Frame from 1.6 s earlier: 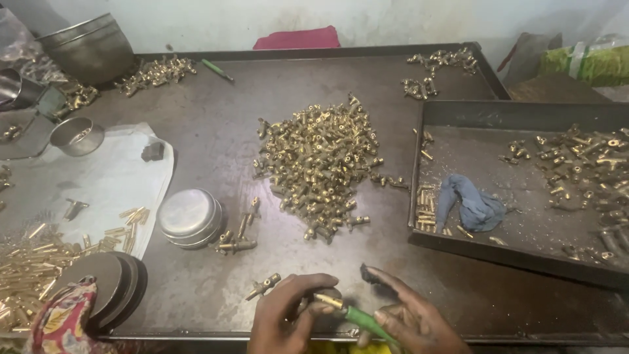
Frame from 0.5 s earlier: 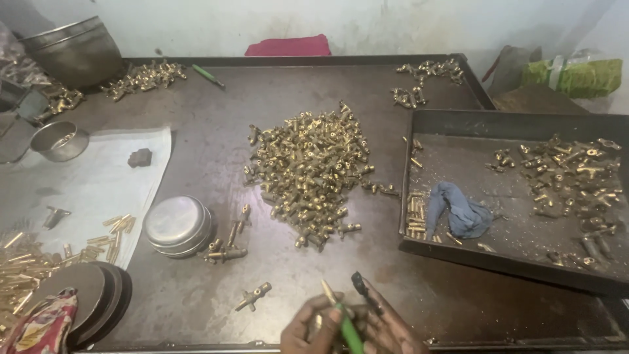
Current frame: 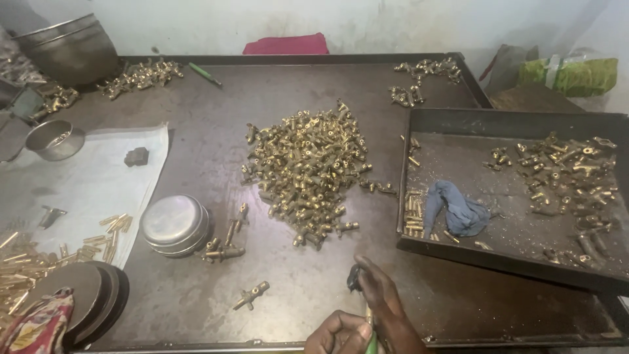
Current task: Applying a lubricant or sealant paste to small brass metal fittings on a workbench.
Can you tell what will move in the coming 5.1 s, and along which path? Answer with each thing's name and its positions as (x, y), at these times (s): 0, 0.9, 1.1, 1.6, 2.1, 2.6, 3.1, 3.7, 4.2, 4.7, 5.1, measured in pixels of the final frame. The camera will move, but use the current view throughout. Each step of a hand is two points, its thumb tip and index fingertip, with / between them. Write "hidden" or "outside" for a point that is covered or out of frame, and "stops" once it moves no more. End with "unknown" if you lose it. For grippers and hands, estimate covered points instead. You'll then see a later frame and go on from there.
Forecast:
green-handled applicator tool: (371, 336) (344, 323) (340, 323) (327, 338) (339, 329) (336, 333) (337, 323) (343, 331) (341, 324) (353, 326) (357, 323)
brass valve fitting: (319, 321) (320, 323) (310, 319) (287, 308) (304, 300) (309, 313) (264, 294) (309, 318) (266, 291) (317, 312) (275, 303)
left hand: (363, 329)/(364, 330) (341, 311)/(340, 306) (332, 304)/(325, 297) (263, 286)/(280, 273) (296, 296)/(299, 276) (302, 312)/(300, 286) (265, 295)/(254, 269) (305, 312)/(310, 292) (265, 288)/(263, 268) (315, 307)/(315, 287) (269, 293)/(272, 276)
right hand: (366, 306)/(361, 267) (360, 314)/(360, 270) (356, 331)/(364, 282) (350, 345)/(352, 291) (352, 328)/(353, 276) (350, 329)/(333, 290) (354, 330)/(357, 277) (354, 323)/(348, 286) (357, 325)/(358, 280) (350, 326)/(360, 273) (359, 325)/(367, 270)

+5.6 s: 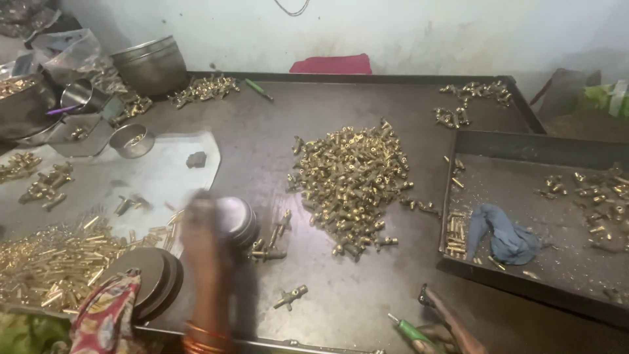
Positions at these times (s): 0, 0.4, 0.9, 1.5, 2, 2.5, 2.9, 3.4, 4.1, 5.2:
green-handled applicator tool: (411, 332) (406, 334) (382, 306) (384, 320) (378, 324) (365, 340) (383, 347) (386, 350) (381, 345) (371, 335)
brass valve fitting: hidden (336, 248) (351, 281) (352, 299) (336, 339) (341, 333) (354, 343) hidden hidden (336, 301)
left hand: (213, 208)/(211, 204) (335, 251)/(335, 243) (330, 291)/(342, 278) (346, 301)/(343, 276) (333, 338)/(334, 319) (360, 326)/(362, 314) (377, 331)/(380, 327) (377, 339)/(387, 341) (370, 337)/(376, 334) (309, 288)/(325, 280)
right hand: (416, 336)/(428, 290) (412, 338)/(426, 292) (380, 310)/(393, 260) (388, 319)/(395, 273) (391, 335)/(404, 289) (387, 345)/(393, 293) (392, 323)/(384, 290) (374, 329)/(377, 288) (403, 309)/(375, 275) (372, 353)/(387, 290)

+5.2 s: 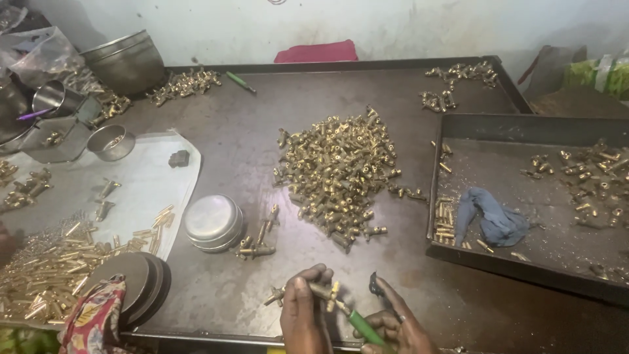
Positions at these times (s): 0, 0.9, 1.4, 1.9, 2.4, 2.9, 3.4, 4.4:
green-handled applicator tool: (363, 325) (375, 311) (366, 328) (380, 320) (371, 322) (375, 321) (379, 322) (398, 326)
brass valve fitting: (325, 294) (344, 291) (331, 296) (325, 289) (346, 307) (317, 281) (350, 306) (142, 208)
left hand: (297, 283)/(314, 274) (331, 294)/(333, 270) (317, 296)/(311, 275) (319, 292)/(313, 266) (341, 308)/(340, 288) (312, 283)/(308, 262) (347, 305)/(346, 284) (169, 212)/(179, 205)
right hand: (363, 343)/(377, 279) (381, 319)/(386, 279) (381, 319)/(361, 297) (383, 324)/(399, 269) (378, 321)/(391, 277) (389, 324)/(390, 275) (377, 320)/(396, 268) (406, 323)/(417, 281)

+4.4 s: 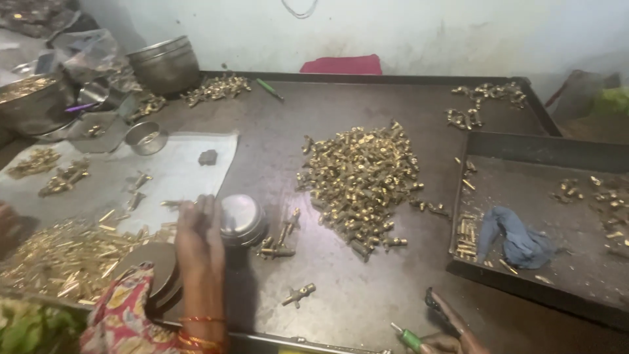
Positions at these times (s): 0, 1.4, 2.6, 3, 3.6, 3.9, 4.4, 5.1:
green-handled applicator tool: (411, 340) (403, 313) (410, 347) (397, 340) (382, 332) (374, 327) (367, 340) (387, 323)
brass valve fitting: (173, 204) (143, 188) stops
brass valve fitting: hidden (370, 290) hidden hidden hidden (344, 323) (332, 302) (355, 294)
left hand: (196, 209)/(204, 202) (371, 300)/(360, 275) (399, 340)/(400, 341) unknown
right hand: (420, 338)/(433, 296) (399, 320)/(415, 274) (408, 334)/(410, 281) (418, 289)/(417, 267) (409, 312)/(392, 275) (387, 342)/(397, 293) (386, 353)/(391, 298) (394, 328)/(408, 279)

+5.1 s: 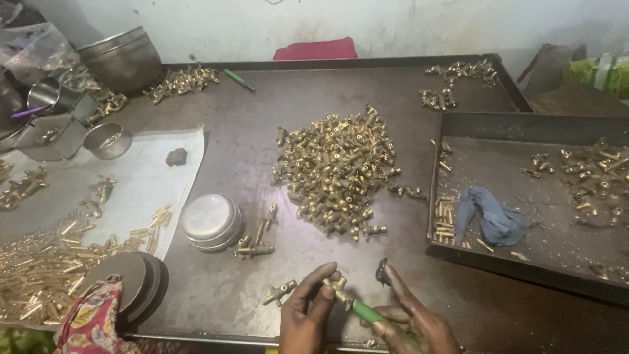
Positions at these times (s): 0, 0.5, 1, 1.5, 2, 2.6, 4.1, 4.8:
green-handled applicator tool: (371, 315) (371, 309) (372, 320) (379, 315) (366, 320) (395, 319) (386, 306) (382, 320)
brass valve fitting: (337, 288) (341, 289) (283, 265) (340, 293) (340, 302) (161, 219) (115, 186) (115, 186)
brass valve fitting: hidden hidden hidden hidden hidden hidden (352, 280) (342, 339)
left hand: (331, 288)/(331, 268) (337, 294)/(334, 265) (300, 273)/(290, 245) (329, 293)/(327, 266) (334, 301)/(334, 280) (178, 268)/(173, 245) (352, 297)/(339, 278) (341, 341)/(340, 319)
right hand: (377, 319)/(389, 269) (387, 317)/(389, 276) (393, 323)/(377, 304) (381, 324)/(389, 270) (373, 318)/(380, 270) (406, 322)/(409, 283) (387, 312)/(392, 264) (390, 324)/(402, 278)

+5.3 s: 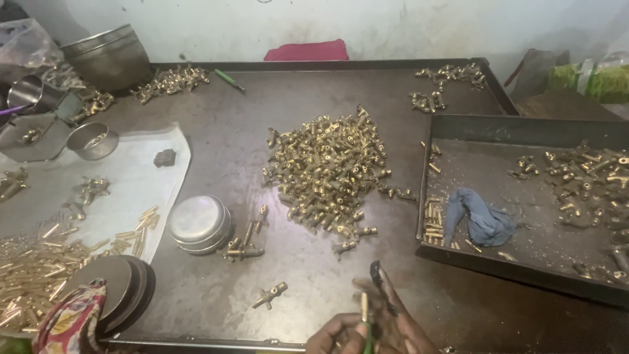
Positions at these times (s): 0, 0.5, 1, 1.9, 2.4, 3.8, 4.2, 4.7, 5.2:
green-handled applicator tool: (368, 332) (376, 337) (372, 337) (340, 337) (348, 323) (353, 318) (352, 326) (352, 321) (383, 317)
brass valve fitting: hidden hidden hidden (300, 301) (322, 292) (304, 292) (328, 312) (320, 302) (135, 198)
left hand: (360, 329)/(364, 321) (368, 333)/(372, 338) (363, 335)/(364, 331) (277, 281)/(292, 272) (312, 289)/(314, 270) (298, 295)/(292, 268) (320, 309)/(319, 289) (311, 305)/(308, 283) (148, 226)/(145, 222)
right hand: (385, 327)/(375, 275) (370, 295)/(373, 257) (353, 327)/(349, 283) (358, 344)/(361, 293) (363, 327)/(363, 277) (370, 327)/(373, 279) (365, 329)/(367, 278) (361, 321)/(364, 268) (396, 322)/(399, 273)

